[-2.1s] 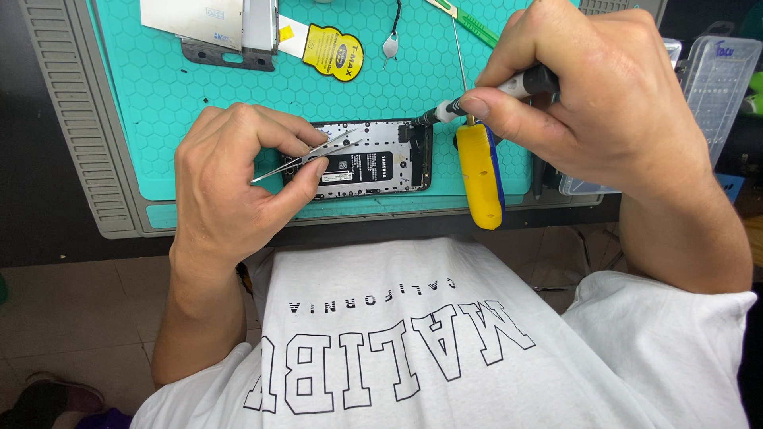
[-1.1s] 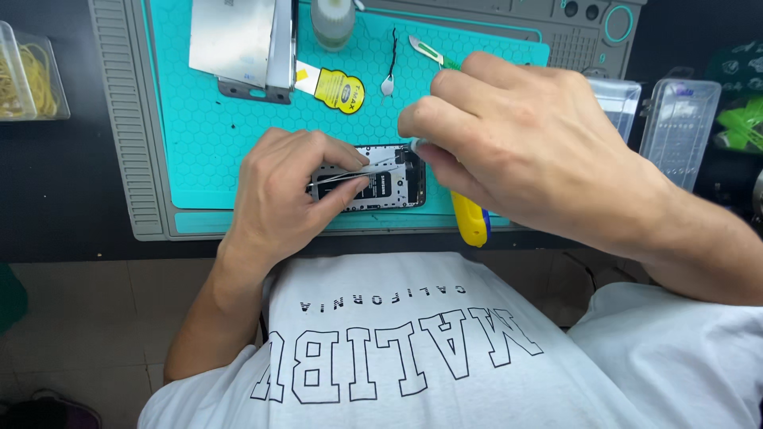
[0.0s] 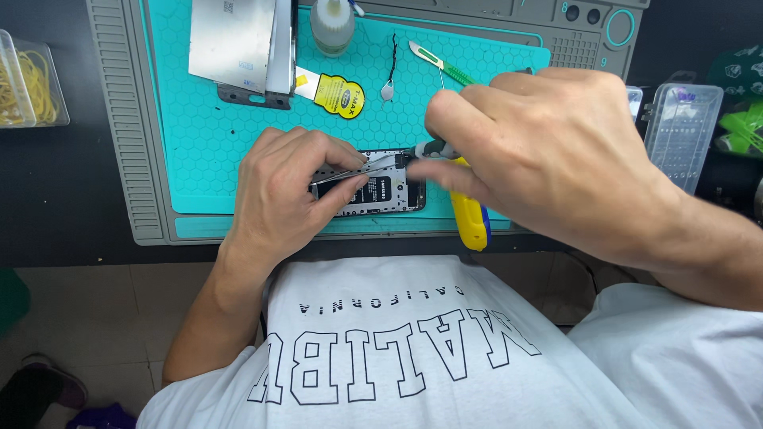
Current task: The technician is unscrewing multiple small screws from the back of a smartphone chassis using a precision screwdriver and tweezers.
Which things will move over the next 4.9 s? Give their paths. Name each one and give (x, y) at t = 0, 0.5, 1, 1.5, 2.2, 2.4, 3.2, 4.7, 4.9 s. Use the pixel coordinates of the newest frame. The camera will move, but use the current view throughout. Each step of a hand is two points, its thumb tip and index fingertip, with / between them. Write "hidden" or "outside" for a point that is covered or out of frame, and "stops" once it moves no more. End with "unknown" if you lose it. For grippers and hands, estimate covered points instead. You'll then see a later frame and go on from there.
black and white precision screwdriver: (444, 149) (441, 148) (436, 156) (429, 143) (429, 148) (429, 150) hidden (424, 149) (434, 152)
right hand: (423, 156)/(470, 140) (421, 170)/(454, 144) (450, 162)/(452, 146) (409, 137)/(464, 134) (450, 150)/(443, 144) (449, 141)/(432, 139) (451, 145)/(446, 147) (418, 143)/(459, 152) (433, 155)/(455, 151)

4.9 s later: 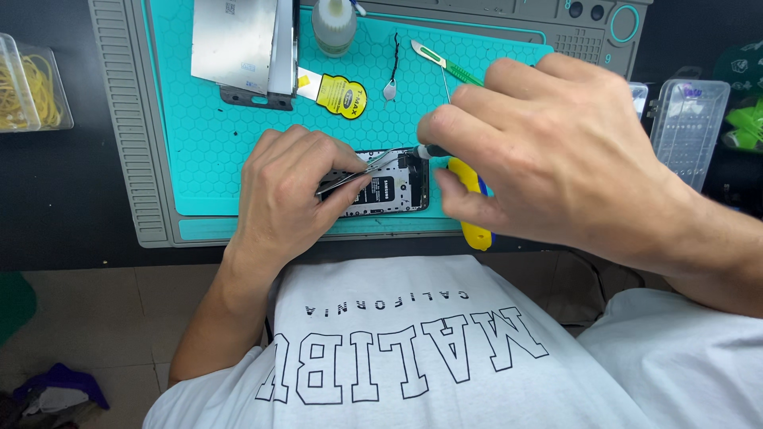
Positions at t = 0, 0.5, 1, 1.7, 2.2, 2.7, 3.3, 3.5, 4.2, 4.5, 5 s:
black and white precision screwdriver: (438, 150) (427, 152) (434, 153) (453, 152) (483, 199) (470, 185) (469, 195) (464, 197) stops
metal tweezers: (355, 175) (357, 175) (358, 175) (357, 174) (305, 178) (322, 180) (332, 185) stops
left hand: (371, 174)/(354, 173) (372, 175)/(356, 175) (373, 174)/(356, 174) (371, 174)/(357, 174) (314, 200)/(274, 184) (335, 194)/(347, 161) (346, 197)/(348, 178) (354, 198)/(352, 179) (355, 197)/(354, 183) stops
right hand: (436, 153)/(458, 149) (457, 150)/(439, 142) (461, 150)/(438, 140) (455, 138)/(463, 146) (524, 213)/(532, 204) (510, 213)/(523, 205) (509, 219)/(526, 209) (503, 217)/(519, 210) stops

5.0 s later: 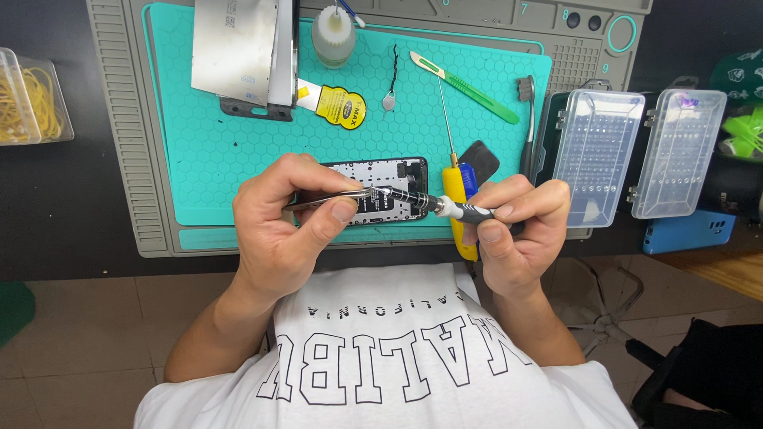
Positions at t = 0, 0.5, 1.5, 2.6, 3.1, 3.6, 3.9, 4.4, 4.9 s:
black and white precision screwdriver: (454, 210) (456, 208) (480, 192) (471, 187) (468, 184) (491, 154) (472, 84) (444, 132) (375, 170)
metal tweezers: (331, 198) (329, 196) (310, 106) hidden hidden hidden hidden hidden hidden
left hand: (348, 207)/(348, 198) (349, 202)/(347, 192) (337, 106)/(329, 110) outside unknown
right hand: (494, 229)/(510, 222) (495, 229)/(512, 221) (518, 218)/(537, 215) (510, 208)/(525, 205) (502, 203)/(522, 204) (520, 178)/(538, 177) (502, 110)/(497, 97) (458, 148)/(461, 133) (476, 96)/(490, 60)

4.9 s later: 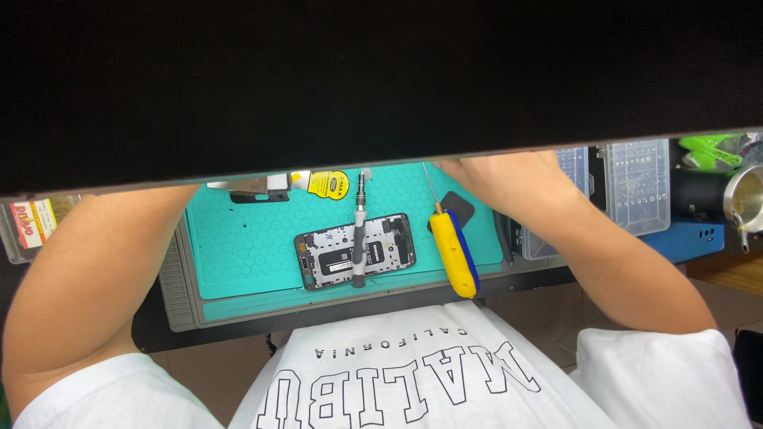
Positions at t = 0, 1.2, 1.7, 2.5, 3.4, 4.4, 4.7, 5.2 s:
black and white precision screwdriver: (360, 229) (360, 229) (305, 241) (421, 214) (397, 203) hidden hidden hidden
metal tweezers: hidden hidden (255, 269) (280, 235) (283, 234) (281, 232) (284, 232) (290, 231)
left hand: (232, 105)/(193, 90) (221, 150)/(195, 99) (277, 265)/(259, 264) (290, 236)/(280, 238) (294, 238)/(282, 237) (294, 241)/(282, 234) (294, 240)/(282, 234) (301, 240)/(288, 234)
right hand: (435, 156)/(441, 126) (453, 178)/(467, 176) (319, 204)/(336, 219) (422, 217)/(433, 212) (400, 202)/(412, 189) (356, 223)/(339, 226) (357, 239)/(357, 242) (351, 237)/(343, 235)

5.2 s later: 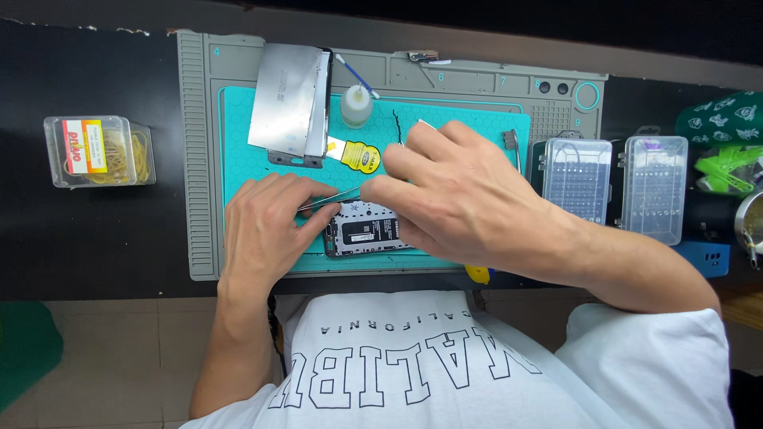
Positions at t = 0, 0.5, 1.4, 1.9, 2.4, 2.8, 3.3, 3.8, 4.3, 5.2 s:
black and white precision screwdriver: hidden hidden hidden (396, 196) (404, 193) (415, 199) (405, 199) hidden hidden (433, 190)
metal tweezers: (330, 199) (332, 205) (319, 202) (308, 197) (307, 204) (318, 211) (326, 213) stops
left hand: (339, 209)/(328, 201) (338, 210)/(333, 206) (328, 204)/(336, 198) (334, 203)/(330, 186) (338, 210)/(330, 198) (343, 212)/(337, 205) (348, 214)/(341, 212) stops
right hand: (399, 203)/(394, 198) (380, 196)/(420, 201) (383, 190)/(420, 194) (391, 200)/(415, 194) (396, 209)/(412, 190) (440, 204)/(429, 203) (408, 212)/(420, 199) (406, 218)/(408, 205) (418, 222)/(414, 227) (441, 193)/(455, 192)

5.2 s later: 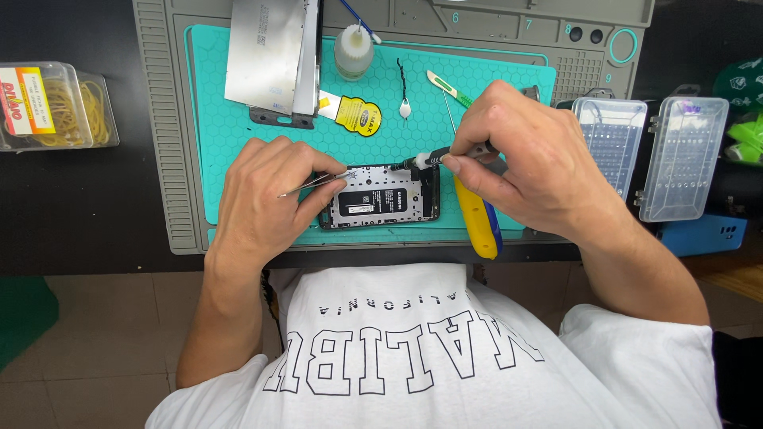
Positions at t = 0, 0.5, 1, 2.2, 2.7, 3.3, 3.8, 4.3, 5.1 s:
black and white precision screwdriver: (441, 156) (440, 156) (442, 155) (462, 202) (443, 222) (437, 227) (433, 226) (433, 229) (443, 222)
metal tweezers: (318, 182) (318, 183) (319, 184) (301, 204) (318, 224) (330, 219) (335, 221) (335, 222) (322, 212)
left hand: (343, 183)/(332, 179) (343, 182)/(332, 180) (343, 181)/(332, 179) (339, 210)/(321, 196) (366, 237)/(323, 219) (369, 234)/(325, 218) (371, 235)/(327, 221) (371, 237)/(328, 223) (358, 219)/(317, 215)
right hand: (450, 160)/(468, 159) (454, 157)/(469, 157) (451, 158)/(468, 154) (484, 237)/(469, 200) (458, 247)/(448, 221) (452, 250)/(445, 225) (444, 249)/(444, 225) (443, 248)/(443, 222) (454, 251)/(456, 226)

